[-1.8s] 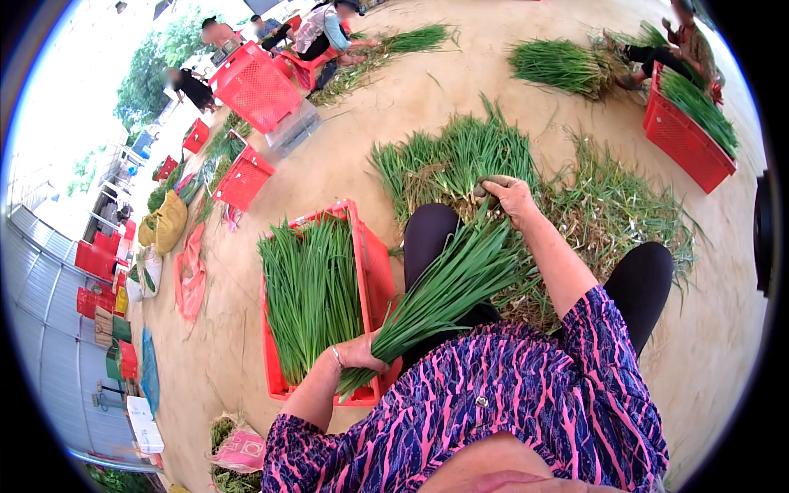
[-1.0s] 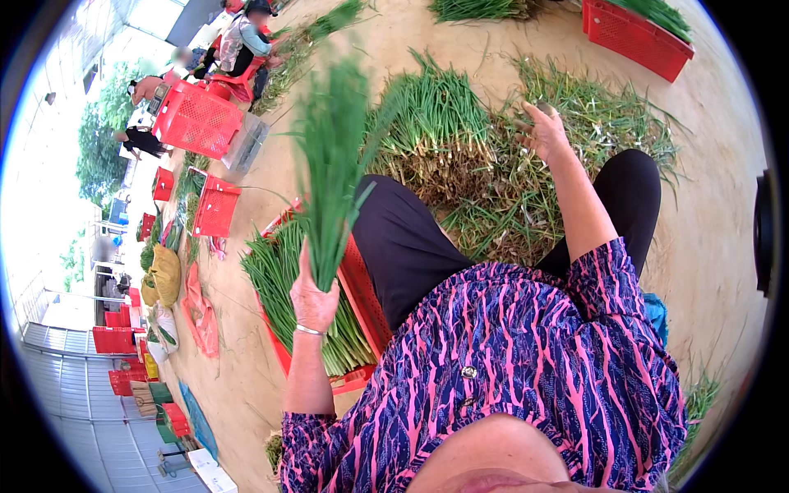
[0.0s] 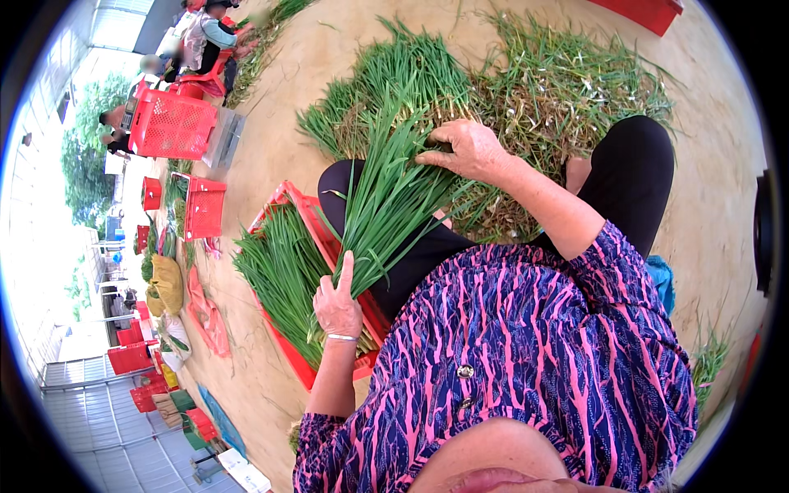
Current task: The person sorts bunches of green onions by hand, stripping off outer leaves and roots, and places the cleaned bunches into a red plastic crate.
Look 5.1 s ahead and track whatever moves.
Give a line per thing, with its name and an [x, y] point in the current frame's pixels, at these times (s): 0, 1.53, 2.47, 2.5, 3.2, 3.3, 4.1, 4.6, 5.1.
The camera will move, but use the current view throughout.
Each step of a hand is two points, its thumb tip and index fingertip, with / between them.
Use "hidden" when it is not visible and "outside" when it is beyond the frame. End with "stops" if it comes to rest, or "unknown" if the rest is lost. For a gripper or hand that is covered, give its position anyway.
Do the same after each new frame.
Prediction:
bunch of green onions: [382, 212] [396, 208] [399, 212] [402, 207] [384, 203] [386, 200] [390, 208] [375, 220] [247, 312]
left hand: [343, 293]/[347, 253] [351, 290]/[361, 249] [356, 284]/[366, 241] [357, 286]/[364, 241] [355, 292]/[347, 245] [356, 291]/[349, 244] [356, 288]/[359, 245] [347, 288]/[324, 248] [283, 339]/[250, 336]
right hand: [424, 152]/[437, 144] [480, 64]/[493, 62] [430, 101]/[429, 101] [450, 89]/[449, 88] [451, 128]/[466, 127] [436, 149]/[448, 142] [445, 103]/[453, 103] [508, 83]/[514, 93] [513, 162]/[513, 155]

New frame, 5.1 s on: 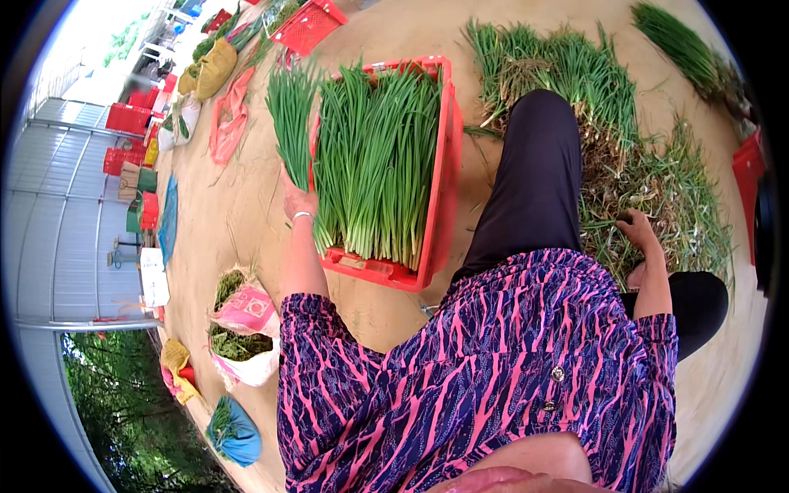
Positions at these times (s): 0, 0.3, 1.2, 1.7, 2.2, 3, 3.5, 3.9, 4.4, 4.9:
bunch of green onions: [295, 138] [338, 149] [338, 153] [344, 146] [344, 146] hidden hidden hidden hidden hidden
left hand: [310, 189]/[280, 162] [346, 212]/[322, 177] [344, 220]/[316, 200] [380, 200]/[335, 179] [355, 173]/[324, 164] [344, 111]/[343, 109] [347, 110]/[340, 113] [348, 112]/[344, 112] [339, 108]/[339, 110] [393, 109]/[395, 104]
right hand: [619, 222]/[621, 217] [626, 229]/[630, 225] [616, 244]/[620, 243] [611, 257]/[614, 252] [610, 264]/[616, 259] [613, 296]/[616, 294] [606, 297]/[611, 294] [604, 304]/[611, 299] [602, 301]/[608, 297] [601, 299]/[605, 296]

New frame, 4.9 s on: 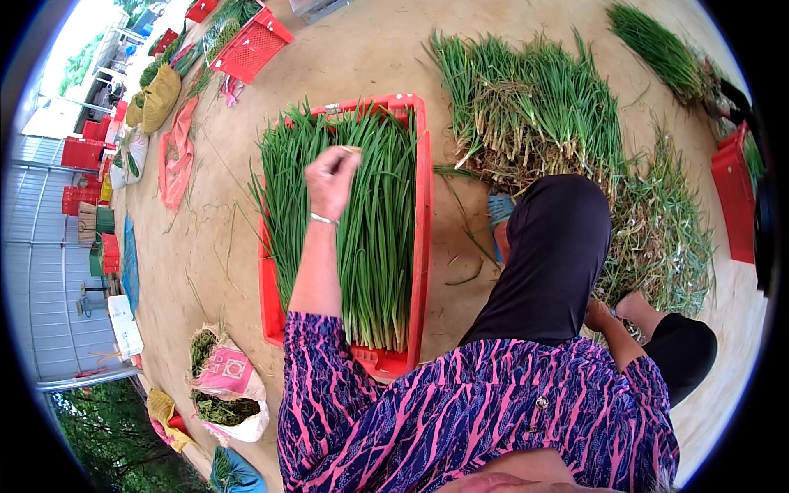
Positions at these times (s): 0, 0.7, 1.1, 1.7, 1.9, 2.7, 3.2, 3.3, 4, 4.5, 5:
left hand: [354, 164]/[357, 158] [357, 162]/[350, 161] [349, 161]/[347, 162] [346, 163]/[345, 158] [355, 160]/[349, 160] [427, 140]/[430, 132] [523, 169]/[528, 163] [522, 168]/[525, 162] [535, 123]/[527, 122] [523, 125]/[518, 127] [552, 130]/[551, 132]
right hand: [577, 313]/[580, 309] [574, 310]/[577, 304] [573, 310]/[576, 304] [572, 310]/[575, 303] [573, 310]/[575, 304] [587, 266]/[591, 274] [573, 143]/[580, 159] [556, 135]/[575, 151] [583, 136]/[580, 143] [588, 141]/[589, 144] [569, 136]/[569, 142]

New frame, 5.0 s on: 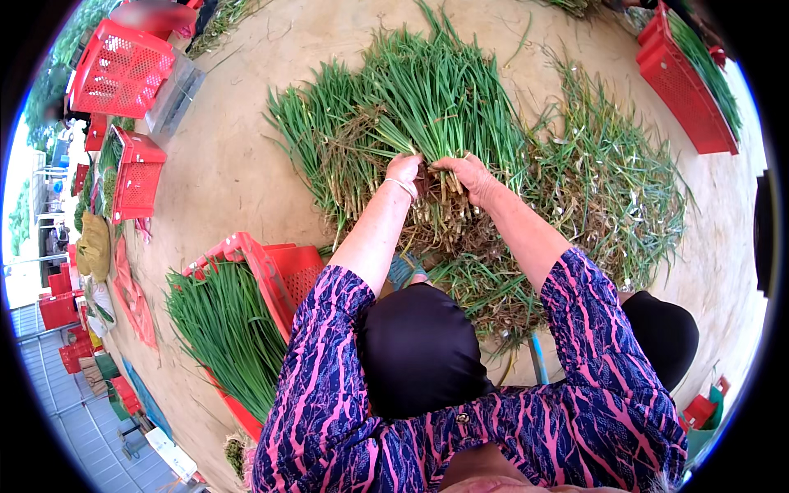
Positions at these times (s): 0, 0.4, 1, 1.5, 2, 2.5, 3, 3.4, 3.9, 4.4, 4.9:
bunch of green onions: [438, 123] [451, 143] [455, 135] [542, 132] [503, 171] [416, 203] [391, 206] [384, 207] [365, 168] [367, 158] [564, 253]
left hand: [420, 153]/[422, 154] [452, 205]/[444, 196] [417, 214]/[413, 174] [404, 209]/[393, 181] [439, 224]/[431, 188] [434, 179]/[437, 173] [392, 162]/[391, 164] [387, 159]/[382, 156] [352, 144]/[349, 140] [437, 196]/[422, 177] [526, 283]/[522, 234]
right hand: [435, 162]/[442, 161] [447, 188]/[443, 191] [474, 178]/[466, 185] [550, 213]/[527, 201] [503, 250]/[514, 212] [514, 294]/[529, 230] [520, 286]/[535, 275] [523, 288]/[528, 278] [538, 263]/[539, 259] [547, 257]/[562, 216] [522, 296]/[532, 272]

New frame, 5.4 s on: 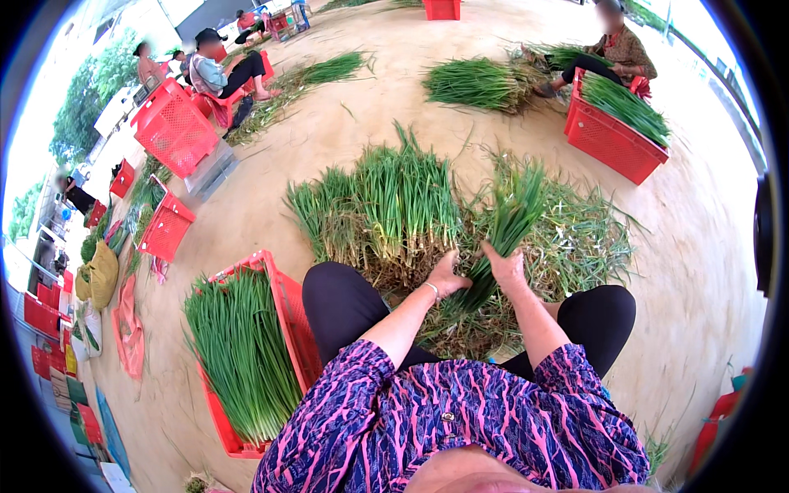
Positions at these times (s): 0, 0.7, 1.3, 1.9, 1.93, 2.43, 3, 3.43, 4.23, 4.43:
bunch of green onions: [504, 237] [430, 235] [456, 235] [455, 240] [457, 241] [428, 236] [437, 246] stops
left hand: [467, 280]/[458, 254] [427, 199]/[446, 198] [467, 270]/[470, 260] [461, 279]/[465, 263] [460, 279]/[463, 265] [427, 266]/[434, 264] [431, 285]/[438, 283] [431, 277]/[439, 273] [433, 280]/[443, 280] [433, 274]/[442, 273]
right hand: [483, 242]/[483, 245] [454, 327]/[441, 308] [485, 187]/[501, 148] [532, 178]/[536, 181] [538, 175]/[541, 179] [564, 167]/[578, 145] [562, 158]/[552, 162] [522, 167]/[518, 170] [583, 154]/[583, 154] [580, 169]/[583, 167]

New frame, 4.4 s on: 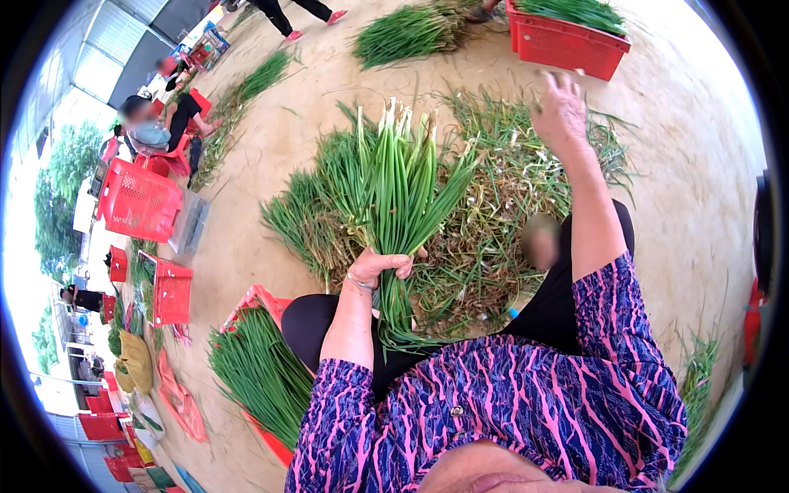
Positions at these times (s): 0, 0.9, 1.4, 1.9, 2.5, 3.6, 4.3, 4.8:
bunch of green onions: [396, 227] [398, 226] [389, 228] [392, 226] [402, 204] [439, 227] [438, 238] [433, 237]
left hand: [407, 259]/[419, 251] [407, 259]/[410, 249] [400, 263]/[403, 245] [406, 262]/[406, 240] [422, 224]/[409, 204] [456, 256]/[461, 248] [447, 277]/[452, 260] [443, 275]/[448, 259]
right hand: [531, 85]/[534, 82] [573, 75]/[573, 68] [477, 124]/[494, 106] [478, 151]/[466, 138] [446, 207]/[456, 187] [542, 92]/[526, 91] [479, 179]/[485, 171] [537, 97]/[540, 98]

